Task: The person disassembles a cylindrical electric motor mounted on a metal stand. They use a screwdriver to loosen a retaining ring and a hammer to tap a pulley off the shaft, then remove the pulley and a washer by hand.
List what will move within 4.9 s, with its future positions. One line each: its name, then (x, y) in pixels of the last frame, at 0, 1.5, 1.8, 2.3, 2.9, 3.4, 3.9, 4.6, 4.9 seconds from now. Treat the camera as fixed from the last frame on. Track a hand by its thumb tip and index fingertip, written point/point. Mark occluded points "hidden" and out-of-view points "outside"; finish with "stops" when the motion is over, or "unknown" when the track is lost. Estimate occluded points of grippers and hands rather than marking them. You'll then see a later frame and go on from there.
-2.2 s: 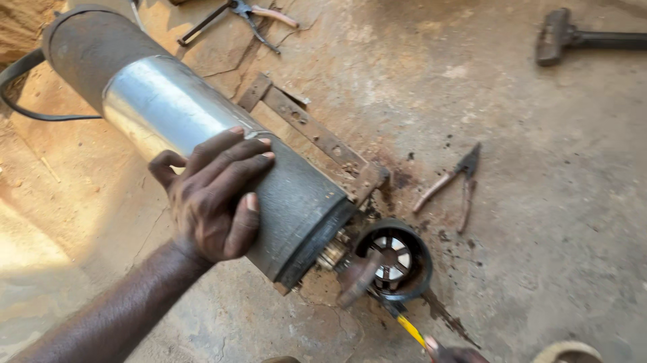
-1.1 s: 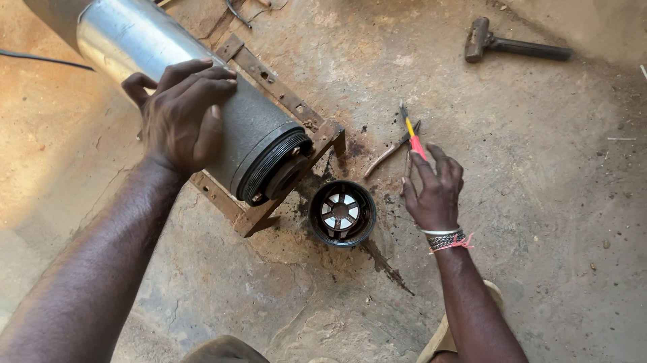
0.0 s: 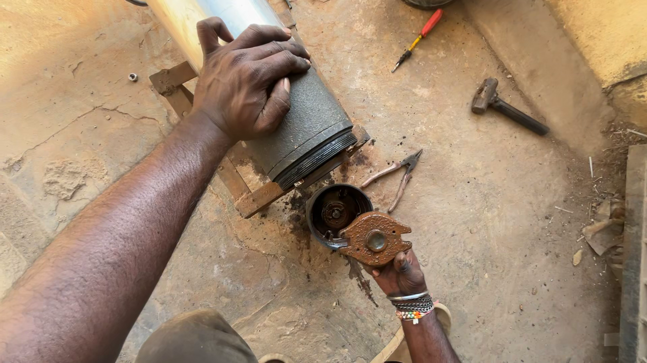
red and yellow screwdriver: (417, 41) (417, 41) (417, 41) (417, 41) (425, 132) (385, 251) (384, 252) (401, 229) (390, 199)
round segmented bearing plate with rusty back: (375, 240) hidden (342, 214) stops
metal pulley disc on motor shaft: hidden (330, 172) (343, 202) (345, 197) (345, 197) (345, 197) (345, 197) (355, 188) (334, 151)
left hand: (279, 85)/(297, 67) (285, 77)/(300, 63) (281, 88)/(297, 71) (283, 92)/(300, 79) (274, 85)/(296, 69) (280, 78)/(295, 67) (282, 72)/(297, 69) (343, 113)/(338, 72) (320, 84)/(321, 62)
right hand: (403, 256)/(382, 228) (293, 181)/(346, 150) (347, 212)/(367, 175) (386, 59)/(398, 42) (421, 153)/(407, 136) (372, 272)/(374, 244) (356, 275)/(362, 244) (378, 268)/(382, 248) (366, 230)/(370, 211)

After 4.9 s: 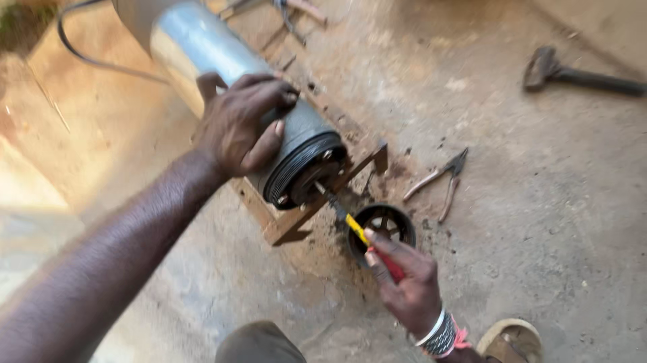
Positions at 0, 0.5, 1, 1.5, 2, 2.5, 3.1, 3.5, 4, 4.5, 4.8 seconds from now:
red and yellow screwdriver: (359, 232) (350, 270) (377, 274) (325, 180) (328, 181) (410, 272) (309, 280) (289, 187) (302, 192) (394, 333) (366, 316)
metal pulley disc on motor shaft: (314, 184) (307, 193) (303, 196) (304, 192) (310, 195) (305, 200) (305, 200) (311, 210) (317, 215) (319, 204) (319, 204)
left hand: (276, 127)/(286, 100) (261, 135)/(269, 109) (278, 132)/(271, 111) (274, 130)/(285, 121) (282, 139)/(291, 129) (272, 141)/(281, 130) (271, 140)/(281, 127) (271, 141)/(282, 128) (262, 144)/(270, 127) (263, 142)/(274, 130) (267, 138)/(279, 129)
right hand: (373, 257)/(373, 236) (360, 262)/(360, 236) (352, 258)/(361, 243) (284, 218)/(327, 169) (288, 215)/(328, 176) (436, 241)/(445, 226) (431, 257)/(387, 227) (287, 112)/(288, 121) (274, 124)/(286, 114) (403, 316)/(407, 286) (374, 305)/(372, 269)

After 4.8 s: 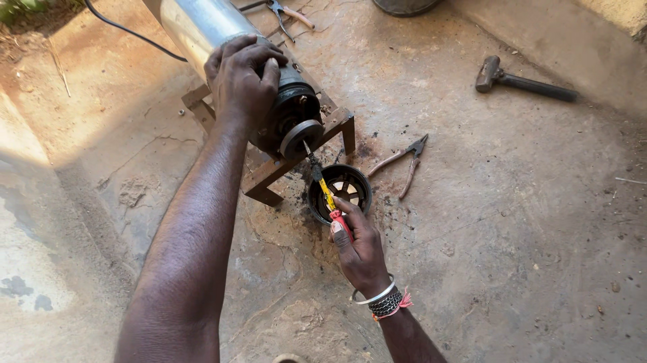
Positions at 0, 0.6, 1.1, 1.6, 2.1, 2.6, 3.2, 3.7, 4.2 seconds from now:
red and yellow screwdriver: (329, 198) (330, 192) (335, 179) (343, 178) (439, 110) (312, 76) (327, 102) (357, 199) (335, 199)
metal pulley disc on motor shaft: (302, 139) (302, 139) (308, 140) (302, 125) (299, 134) (299, 134) (306, 144) stops
left hand: (275, 63)/(286, 62) (279, 65)/(288, 61) (300, 70)/(291, 59) (286, 71)/(284, 60) (289, 70)/(283, 71) (289, 62)/(286, 74) (291, 62)/(289, 75) (282, 58)/(278, 65) (284, 54)/(277, 63)
right hand: (336, 225)/(340, 200) (337, 228)/(340, 198) (342, 197)/(342, 176) (355, 202)/(357, 186) (531, 123)/(514, 105) outside/(352, 9) (352, 76)/(360, 75) (374, 227)/(378, 214) (340, 232)/(344, 201)

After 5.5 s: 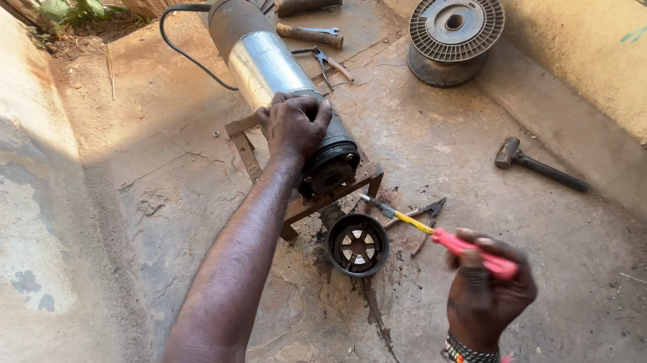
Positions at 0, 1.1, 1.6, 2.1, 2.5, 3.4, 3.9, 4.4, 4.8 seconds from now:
red and yellow screwdriver: (425, 229) (405, 170) (395, 222) (404, 220) (399, 226) (359, 249) (352, 246) (344, 238) (358, 223)
metal pulley disc on motor shaft: (331, 176) (338, 193) (348, 189) (348, 189) (348, 189) (348, 189) (348, 189) (330, 184) (335, 175)
left hand: (328, 102)/(321, 109) (333, 111)/(328, 116) (334, 104)/(327, 112) (332, 98)/(328, 109) (331, 97)/(327, 109) (337, 122)/(343, 119) (345, 132)/(347, 124) (340, 125)/(347, 124) (345, 108)/(350, 114)
right hand: (457, 247)/(464, 235) (510, 149)/(456, 144) (472, 260)/(441, 243) (473, 262)/(448, 245) (458, 270)/(428, 248) (367, 272)/(369, 260) (357, 270)/(359, 254) (358, 256)/(355, 247) (364, 246)/(362, 234)

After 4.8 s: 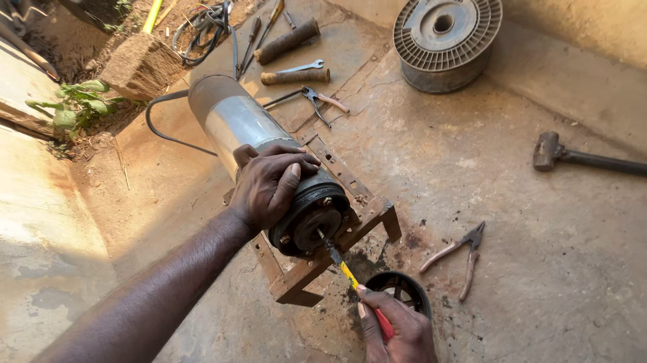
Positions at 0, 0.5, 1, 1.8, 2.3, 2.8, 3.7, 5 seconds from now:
red and yellow screwdriver: (352, 279) (343, 276) (389, 285) (328, 226) (331, 223) (379, 242) (312, 194) (379, 333)
metal pulley disc on motor shaft: (317, 229) (313, 229) (313, 229) (317, 237) (318, 239) (317, 239) (318, 249) (339, 246)
right hand: (362, 306)/(359, 292) (357, 299)/(355, 283) (389, 303)/(385, 291) (297, 251)/(337, 220) (297, 253)/(337, 226) (411, 281)/(414, 257) (334, 112)/(325, 144) outside/(388, 331)

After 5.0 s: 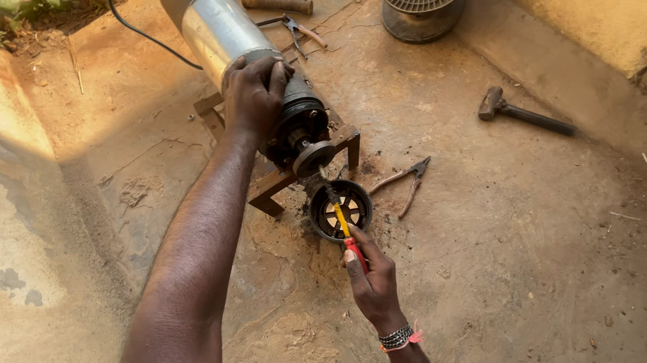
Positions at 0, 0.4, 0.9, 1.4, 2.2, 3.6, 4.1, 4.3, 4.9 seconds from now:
red and yellow screwdriver: (344, 225) (337, 205) (318, 162) (331, 194) (309, 129) (286, 75) (294, 89) (337, 113) (331, 221)
metal pulley disc on motor shaft: (314, 159) (314, 159) (294, 124) (296, 135) (301, 139) (281, 143) (306, 156) stops
left hand: (280, 61)/(287, 69) (282, 57)/(290, 63) (278, 48)/(286, 61) (276, 59)/(286, 66) (283, 59)/(291, 61) (281, 81)/(290, 86) (277, 77)/(287, 83) (276, 80)/(286, 86) (276, 72)/(285, 77)
right hand: (348, 250)/(351, 225) (344, 233)/(345, 210) (334, 186)/(330, 169) (340, 213)/(340, 200) (280, 144)/(324, 114) outside/(296, 13) (273, 4)/(282, 26) (357, 70)/(364, 73) (332, 239)/(335, 216)

